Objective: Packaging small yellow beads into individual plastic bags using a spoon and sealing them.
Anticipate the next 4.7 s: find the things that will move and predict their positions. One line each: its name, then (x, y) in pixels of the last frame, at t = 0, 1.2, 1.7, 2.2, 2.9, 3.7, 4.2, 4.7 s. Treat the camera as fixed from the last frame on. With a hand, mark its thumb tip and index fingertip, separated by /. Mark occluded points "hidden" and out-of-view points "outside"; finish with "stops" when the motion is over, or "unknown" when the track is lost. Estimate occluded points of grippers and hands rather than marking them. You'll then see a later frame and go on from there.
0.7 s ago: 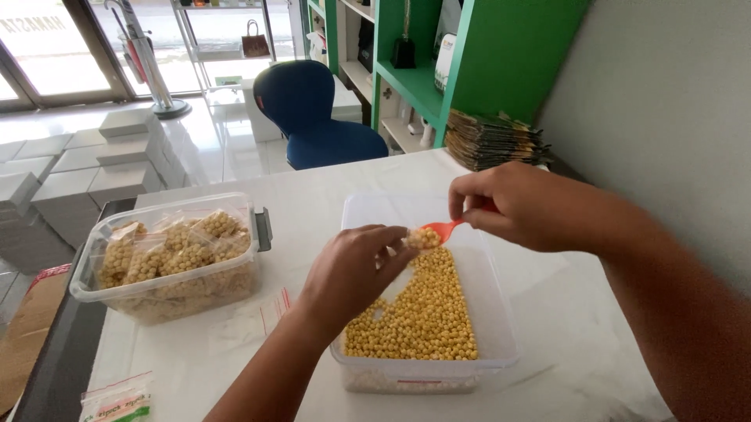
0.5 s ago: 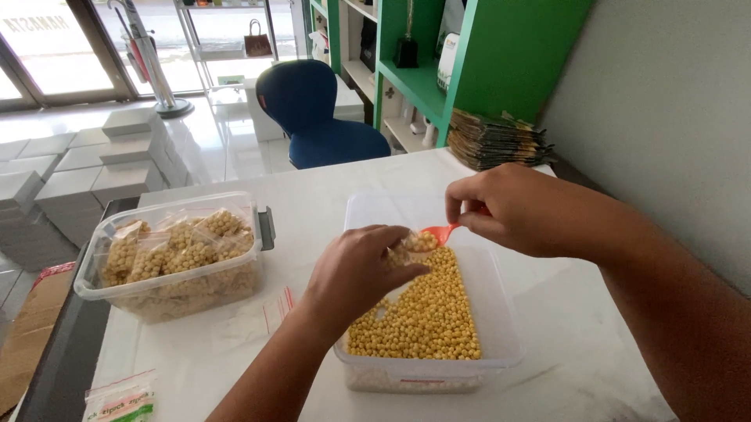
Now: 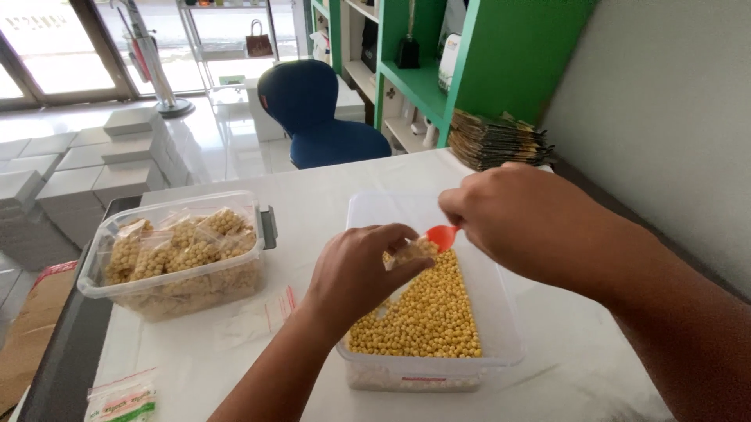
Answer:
orange plastic spoon: (452, 231) (425, 334) (478, 238) (462, 215) (434, 339) stops
small clear zip bag of yellow beads: (410, 253) (402, 252) (398, 256) (401, 251) (394, 250) (409, 250) (402, 256) hidden
left hand: (432, 264)/(419, 242) (421, 257)/(416, 231) (423, 270)/(415, 238) (423, 264)/(409, 234) (413, 254)/(393, 237) (405, 237)/(405, 235) (401, 236)/(398, 242) (152, 163)/(122, 135)
right hand: (476, 222)/(478, 237) (433, 324)/(431, 328) (496, 234)/(488, 240) (477, 212)/(493, 224) (408, 243)/(413, 240) (419, 236)/(420, 243) (419, 242)/(429, 248) (442, 223)/(473, 243)

